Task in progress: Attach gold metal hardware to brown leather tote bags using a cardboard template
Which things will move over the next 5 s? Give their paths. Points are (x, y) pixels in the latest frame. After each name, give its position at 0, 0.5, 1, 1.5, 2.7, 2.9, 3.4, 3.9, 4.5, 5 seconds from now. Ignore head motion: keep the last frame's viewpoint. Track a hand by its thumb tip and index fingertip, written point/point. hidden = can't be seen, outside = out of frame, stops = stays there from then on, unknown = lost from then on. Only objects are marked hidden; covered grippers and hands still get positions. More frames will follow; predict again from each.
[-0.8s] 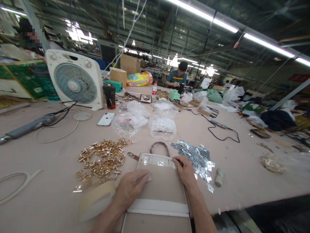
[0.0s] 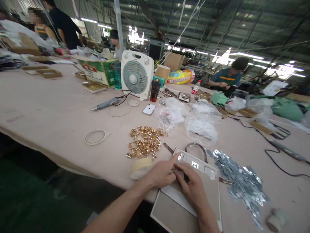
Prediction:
left hand: (173, 176)/(179, 152) (173, 176)/(180, 158) (175, 172)/(176, 177) (174, 162)/(173, 168) (177, 165)/(177, 171) (177, 165)/(177, 170) (176, 163)/(178, 167) (171, 172)/(176, 150) (170, 172)/(179, 160) (173, 172)/(175, 175)
right hand: (177, 172)/(174, 166) (178, 173)/(173, 170) (179, 174)/(176, 175) (196, 173)/(194, 172) (196, 160)/(194, 161) (195, 161)/(194, 158) (199, 157)/(196, 155) (190, 166)/(188, 162) (175, 171)/(170, 168) (177, 171)/(174, 172)

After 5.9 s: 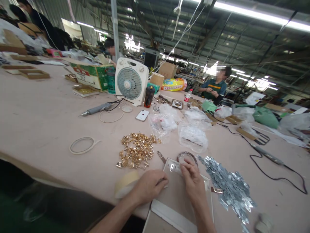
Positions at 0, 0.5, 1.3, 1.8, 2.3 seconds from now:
right hand: (183, 168)/(181, 166) (174, 164)/(172, 165) (175, 164)/(172, 164) (174, 164)/(171, 164) (172, 163)/(176, 158)

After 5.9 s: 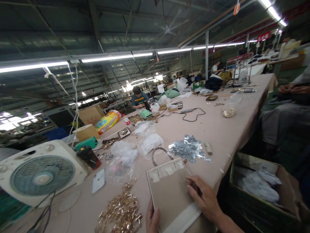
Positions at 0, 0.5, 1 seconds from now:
brown leather bag panel with beige backing: (173, 196) (172, 180) (209, 197)
right hand: (189, 187)/(185, 179) (185, 208)/(178, 187) (224, 171)/(206, 173)

